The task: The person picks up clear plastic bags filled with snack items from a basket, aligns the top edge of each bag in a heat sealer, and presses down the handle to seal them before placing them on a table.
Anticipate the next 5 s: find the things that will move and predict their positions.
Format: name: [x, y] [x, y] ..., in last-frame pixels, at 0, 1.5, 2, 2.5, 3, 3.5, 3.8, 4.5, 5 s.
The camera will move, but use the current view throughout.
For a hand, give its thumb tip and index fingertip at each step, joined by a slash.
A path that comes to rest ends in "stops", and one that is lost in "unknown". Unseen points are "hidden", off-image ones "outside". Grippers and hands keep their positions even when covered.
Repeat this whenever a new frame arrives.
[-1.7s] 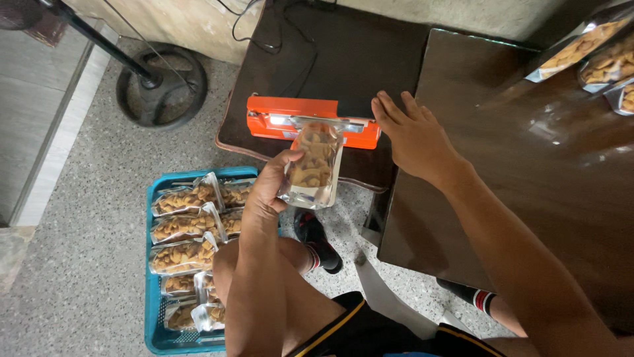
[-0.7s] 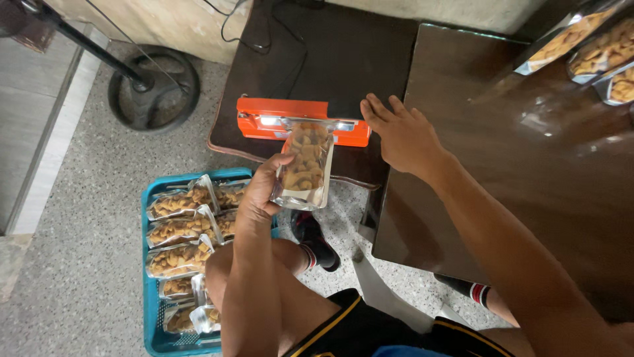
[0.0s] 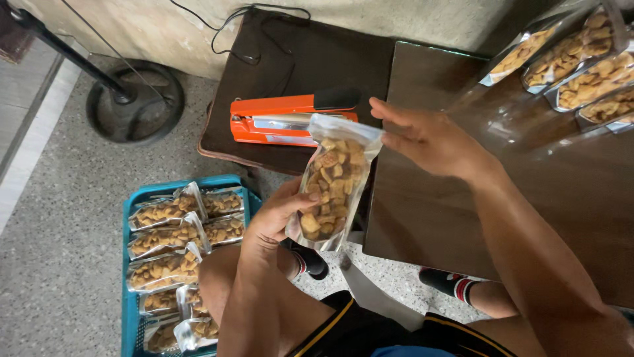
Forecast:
orange heat sealer with black handle: [293, 118] [293, 118] [293, 118] [293, 118] [293, 118] [293, 118] [293, 118] [310, 118] [311, 121]
clear snack bag: [335, 181] [253, 194] [192, 302] [181, 300] stops
clear snack bag: [520, 53] [520, 53] [520, 53] [520, 53] [520, 53] [523, 43] [521, 69] [342, 169] [317, 159]
left hand: [314, 197]/[329, 181] [160, 255]/[189, 220] [147, 306]/[134, 314] [136, 270]/[104, 285] [310, 147]/[312, 144] [421, 120]/[418, 123] [439, 119]/[430, 103] [332, 167]/[339, 170] [300, 152]/[317, 155]
right hand: [384, 138]/[374, 96] [284, 184]/[286, 178] [205, 301]/[202, 284] [189, 294]/[180, 271] [338, 148]/[327, 125] [543, 43]/[545, 17] [551, 73]/[546, 54] [383, 117]/[366, 81] [391, 123]/[366, 91]

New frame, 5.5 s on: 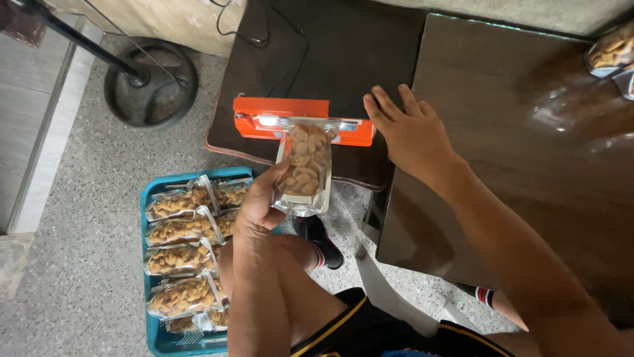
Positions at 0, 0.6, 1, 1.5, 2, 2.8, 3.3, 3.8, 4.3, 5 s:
orange heat sealer with black handle: [304, 118] [305, 116] [306, 115] [303, 115] [283, 128] stops
clear snack bag: [305, 167] [304, 165] [304, 164] [303, 165] [339, 202] [299, 230] [198, 313] [188, 333] stops
left hand: [285, 159]/[304, 160] [284, 157]/[303, 156] [284, 155]/[303, 155] [282, 161]/[303, 157] [313, 225]/[330, 192] [267, 274]/[290, 235] [148, 327]/[159, 314] [162, 319]/[147, 324] [162, 261]/[158, 249] [461, 138]/[465, 119]
right hand: [396, 135]/[368, 97] [397, 134]/[368, 96] [398, 132]/[368, 95] [396, 124]/[362, 89] [383, 153]/[373, 111] [322, 205]/[322, 179] [225, 304]/[228, 297] [217, 341]/[210, 312] [202, 282]/[190, 249] [564, 93]/[600, 67]

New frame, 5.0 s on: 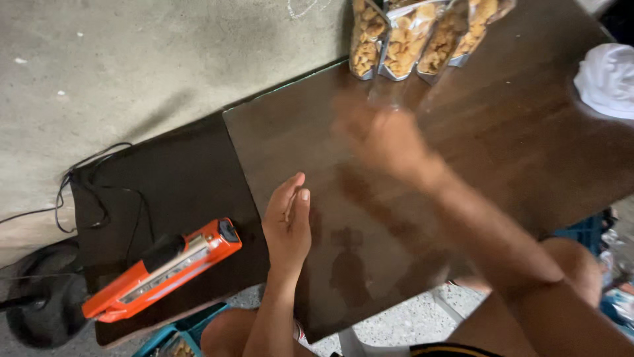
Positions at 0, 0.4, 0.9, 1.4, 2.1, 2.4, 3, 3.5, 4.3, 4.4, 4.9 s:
orange heat sealer with black handle: [163, 271] [163, 271] [163, 271] [163, 271] [187, 246] [191, 242] [192, 241] [192, 243] [172, 252] stops
clear snack bag: [368, 40] [384, 66] [357, 113] [271, 252] [221, 277] [219, 277] [216, 278] [219, 278] [239, 290] [237, 294] [227, 291]
left hand: [303, 194]/[299, 177] [300, 182]/[298, 170] [297, 198]/[271, 175] [262, 257]/[269, 244] [194, 281]/[209, 274] [190, 279]/[204, 271] [191, 279]/[204, 274] [190, 282]/[205, 273] [235, 317]/[229, 289] [235, 320]/[226, 286] [232, 316]/[212, 278]
right hand: [351, 123]/[358, 97] [404, 49]/[417, 31] [371, 90]/[372, 86] [276, 200]/[256, 178] [264, 218]/[221, 206] [270, 216]/[228, 204] [270, 217]/[228, 203] [270, 216]/[228, 202] [240, 244]/[213, 216] [235, 250]/[207, 226] [221, 250]/[195, 250]

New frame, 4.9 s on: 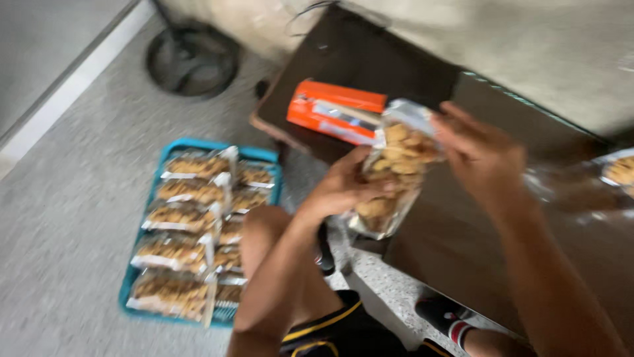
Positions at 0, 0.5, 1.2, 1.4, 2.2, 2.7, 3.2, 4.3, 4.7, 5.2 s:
orange heat sealer with black handle: [342, 114] [342, 114] [342, 114] [342, 114] [342, 114] [342, 114] [342, 114] [370, 104] stops
clear snack bag: [394, 169] [227, 162] [257, 153] stops
clear snack bag: [619, 169] [619, 169] [619, 169] [619, 169] outside [539, 183] [404, 173] [359, 150] stops
left hand: [393, 186]/[391, 150] [244, 171]/[225, 171] [287, 153]/[285, 154] [385, 135]/[390, 128] [619, 150]/[610, 148] [549, 207]/[546, 145] [416, 170]/[416, 161] [356, 134]/[363, 141] [354, 133]/[358, 143] [350, 132]/[352, 141]
right hand: [442, 137]/[436, 118] [394, 130]/[391, 101] [337, 143]/[330, 121] [412, 131]/[413, 109] outside [612, 176]/[596, 166] [475, 133]/[474, 91] [447, 142]/[431, 105] stops

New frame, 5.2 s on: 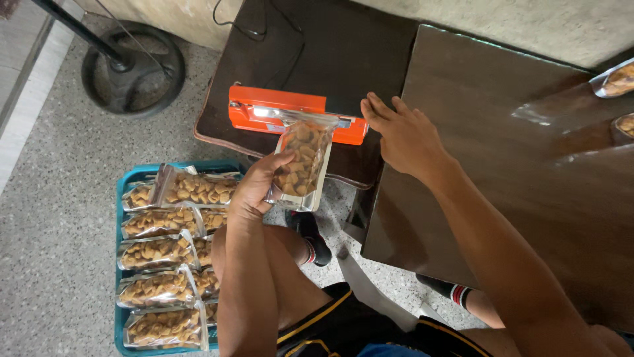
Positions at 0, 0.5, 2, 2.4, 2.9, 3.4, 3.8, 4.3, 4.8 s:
clear snack bag: [303, 161] [329, 185] [379, 170] [342, 162] [190, 236] [174, 243] hidden hidden hidden
clear snack bag: [624, 127] [624, 127] [624, 127] [624, 127] [624, 127] [624, 127] [624, 127] [624, 127] outside
left hand: [287, 152]/[294, 158] [318, 194]/[323, 167] [369, 197]/[370, 150] [340, 191]/[321, 149] [199, 227]/[185, 225] [232, 217]/[227, 216] [262, 199]/[252, 189] [605, 103]/[604, 75] outside
right hand: [392, 139]/[365, 101] [400, 131]/[385, 88] [421, 128]/[407, 113] [366, 156]/[370, 106] [210, 244]/[190, 221] [190, 254]/[175, 244] [221, 223]/[207, 200] [603, 119]/outside outside

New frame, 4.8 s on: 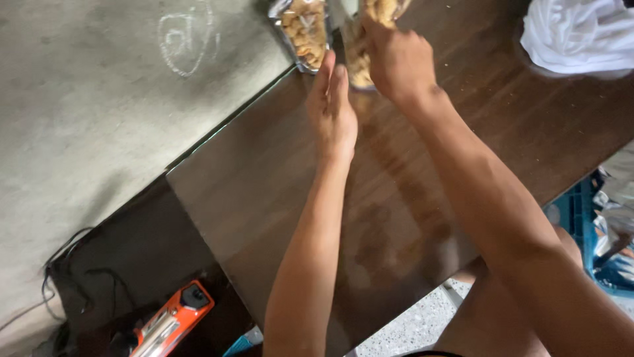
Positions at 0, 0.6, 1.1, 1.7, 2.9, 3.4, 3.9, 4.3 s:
orange heat sealer with black handle: [168, 322] [168, 322] [176, 311] [181, 306] [177, 307] [140, 344] stops
clear snack bag: [369, 45] [307, 246] [243, 308] [248, 300] [249, 291] [269, 285] [280, 279] [266, 280]
left hand: [339, 70]/[327, 52] [290, 284]/[276, 246] [192, 348]/[201, 317] [191, 345]/[205, 324] [193, 339]/[203, 320] outside/[210, 331] outside/[218, 329] [211, 354]/[209, 319]
right hand: [367, 42]/[365, 25] [277, 224]/[259, 206] [226, 270]/[180, 269] [242, 262]/[202, 258] [244, 259]/[207, 253] [194, 307]/[177, 285] [181, 321]/[179, 313] [189, 277]/[164, 267]

